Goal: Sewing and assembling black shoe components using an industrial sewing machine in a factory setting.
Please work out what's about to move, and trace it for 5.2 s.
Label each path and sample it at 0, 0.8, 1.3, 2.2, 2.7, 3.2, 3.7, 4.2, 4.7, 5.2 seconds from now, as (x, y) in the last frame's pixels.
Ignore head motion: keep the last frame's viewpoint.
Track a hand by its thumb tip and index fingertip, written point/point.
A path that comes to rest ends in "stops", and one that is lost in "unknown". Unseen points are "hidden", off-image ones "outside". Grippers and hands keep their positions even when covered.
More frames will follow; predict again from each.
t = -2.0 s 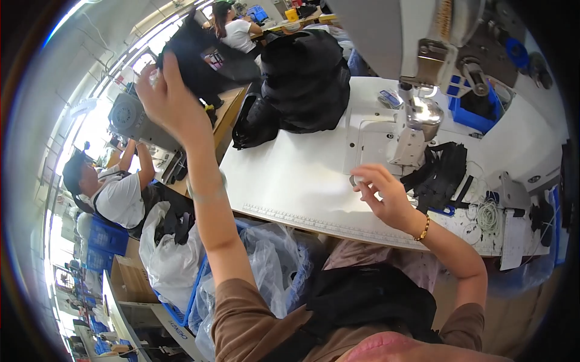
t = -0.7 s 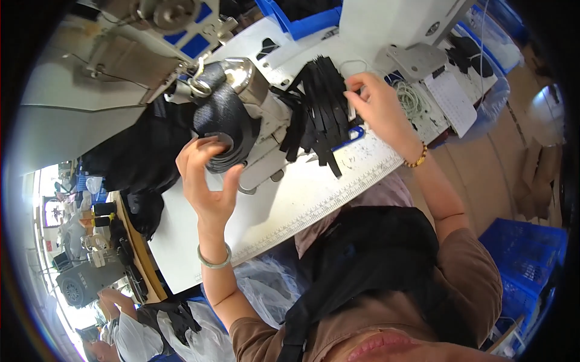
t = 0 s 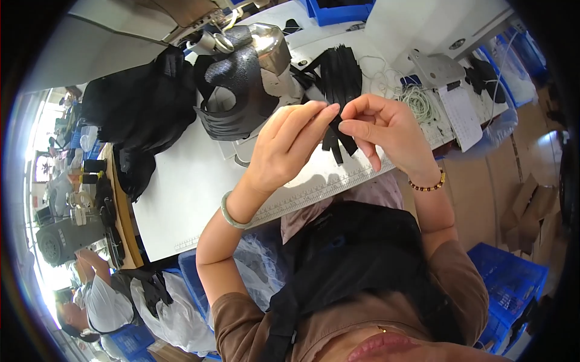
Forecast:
black shoe upper: (237, 92) (237, 92) (237, 92) (244, 97) (246, 101) (245, 99) (244, 98) (243, 100) (248, 99) (253, 99)
short black webbing strip: (339, 125) (309, 119) (306, 130) (221, 77) (238, 69) (243, 62) (240, 60) (239, 61) hidden hidden
left hand: (320, 123)/(334, 103) (307, 123)/(304, 112) (290, 132)/(293, 129) (190, 80)/(195, 86) (223, 72)/(226, 80) (234, 66)/(231, 78) (230, 60)/(234, 61) (227, 63)/(233, 64) (223, 51)/(227, 65) (225, 63)/(233, 66)
right hand: (343, 124)/(343, 123) (313, 118)/(319, 115) (323, 113)/(322, 97) (264, 81)/(278, 74) (273, 97)/(256, 65) (275, 97)/(255, 61) (272, 89)/(249, 59) (269, 92)/(254, 58) (277, 80)/(290, 60) (286, 69)/(297, 54)

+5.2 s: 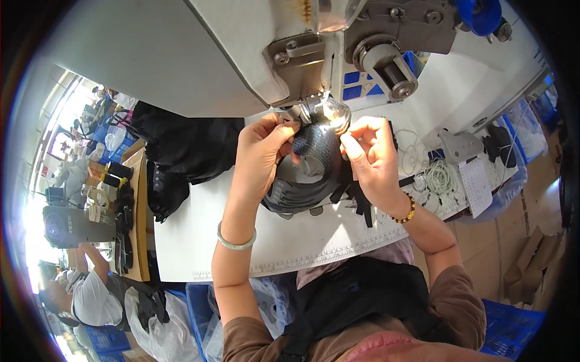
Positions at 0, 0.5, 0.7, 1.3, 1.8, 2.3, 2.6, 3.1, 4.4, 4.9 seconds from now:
black shoe upper: (310, 163) (296, 172) (250, 230) (232, 228) (237, 226) (201, 244) (166, 193) (171, 196) stops
black shoe upper: hidden hidden hidden hidden hidden hidden hidden hidden (274, 166) (301, 140)
short black webbing strip: hidden hidden hidden (240, 211) (265, 229) hidden hidden hidden hidden hidden
left hand: (290, 124)/(295, 127) (284, 152)/(277, 158) (250, 233)/(245, 220) (253, 228)/(265, 220) (259, 231)/(258, 224) (170, 251)/(167, 240) (139, 201)/(141, 199) (148, 142)/(133, 130) (255, 150)/(252, 140) (283, 108)/(286, 106)
right hand: (343, 142)/(353, 129) (329, 156)/(329, 131) (265, 223)/(245, 197) (250, 223)/(249, 201) (293, 245)/(263, 249) (258, 291)/(251, 288) (193, 243)/(186, 237) (235, 240)/(211, 235) (295, 180)/(296, 185) (317, 151)/(315, 150)

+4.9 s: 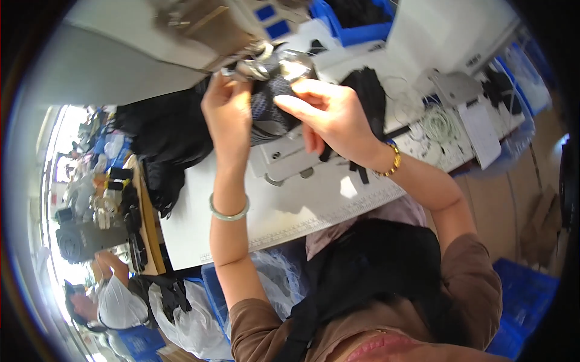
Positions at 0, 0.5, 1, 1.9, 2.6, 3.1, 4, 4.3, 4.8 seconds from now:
black shoe upper: (270, 101) (260, 99) (264, 115) (264, 115) (264, 115) (264, 115) (264, 115) (273, 122) (276, 122)
short black webbing strip: hidden hidden (353, 119) (333, 154) (337, 151) (325, 154) (245, 104) (269, 90) (266, 93)
left hand: (245, 73)/(250, 71) (266, 130)/(258, 125) (332, 164)/(335, 155) (308, 163)/(320, 155) (331, 154)/(328, 145) (317, 157)/(320, 154) (222, 121)/(228, 125) (250, 98)/(252, 105) (253, 99)/(256, 107)
right hand: (285, 107)/(286, 108) (360, 128)/(370, 122) (360, 125)/(365, 128) (348, 151)/(349, 153) (340, 150)/(343, 146) (339, 156)/(337, 136) (291, 123)/(291, 98) (296, 113)/(306, 106) (299, 121)/(281, 93)

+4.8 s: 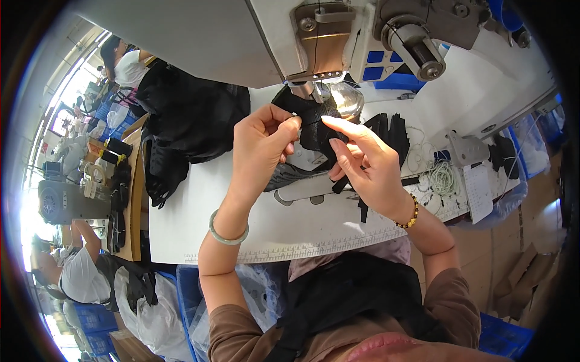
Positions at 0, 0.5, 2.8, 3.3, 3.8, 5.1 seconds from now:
black shoe upper: (306, 145) (307, 144) (315, 151) (236, 189) (227, 203) (234, 211)
short black webbing strip: (311, 116) (316, 114) hidden hidden hidden (251, 241)
left hand: (297, 118)/(296, 126) (305, 116)/(301, 127) (298, 98)/(301, 106) (207, 183)/(198, 173) (248, 202)/(257, 195) (255, 242)/(266, 243)
right hand: (334, 151)/(327, 121) (335, 150)/(327, 122) (359, 133)/(375, 129) (250, 176)/(254, 162) (242, 195)/(237, 179) (263, 241)/(251, 236)

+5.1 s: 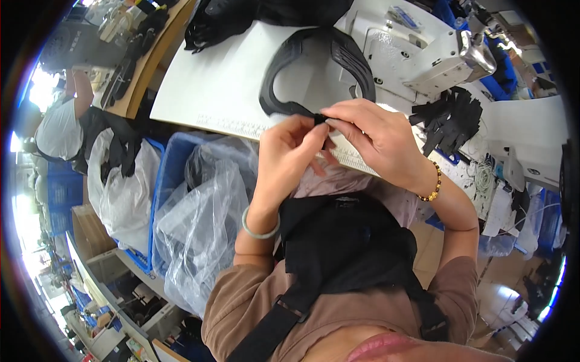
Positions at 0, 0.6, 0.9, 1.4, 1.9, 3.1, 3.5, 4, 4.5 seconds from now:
black shoe upper: (317, 77) (309, 80) (252, 91) (217, 8) (230, 18) stops
black shoe upper: hidden hidden hidden hidden hidden (452, 47) (458, 54) (444, 46) (450, 59)
left hand: (321, 123)/(328, 131) (278, 121)/(309, 125) (195, 89)/(200, 75) (188, 10)/(185, 11) outside (428, 13)/(423, 16) (436, 15)/(435, 18) (396, 53)/(402, 46) (429, 146)/(435, 140)
right hand: (340, 124)/(331, 110) (346, 128)/(334, 108) (288, 178)/(271, 165) (213, 69)/(205, 56) (322, 115)/(303, 97) (458, 67)/(443, 68) (461, 65)/(445, 76) (477, 116)/(481, 113) (499, 119)/(489, 113)

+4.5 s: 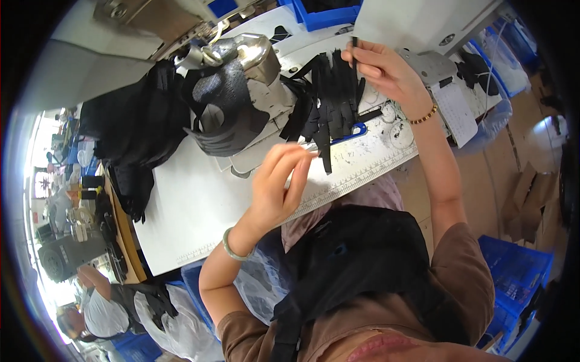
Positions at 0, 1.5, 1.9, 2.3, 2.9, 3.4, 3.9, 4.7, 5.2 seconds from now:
short black webbing strip: (354, 62) (315, 121) (308, 126) (300, 129) (287, 142) (260, 123) (228, 75) (230, 76) (232, 75)
left hand: (308, 163)/(308, 153) (312, 132)/(317, 103) (301, 130)/(304, 110) (292, 131)/(292, 120) (277, 142)/(282, 142) (241, 133)/(244, 135) (209, 84)/(214, 92) (216, 80)/(218, 92) (220, 82)/(220, 92)
right hand: (357, 50)/(344, 56) (326, 123)/(322, 116) (315, 125)/(317, 119) (308, 127)/(310, 110) (303, 149)/(289, 118) (282, 134)/(284, 96) (260, 96)/(276, 85) (268, 104)/(245, 79) (267, 108)/(247, 73)

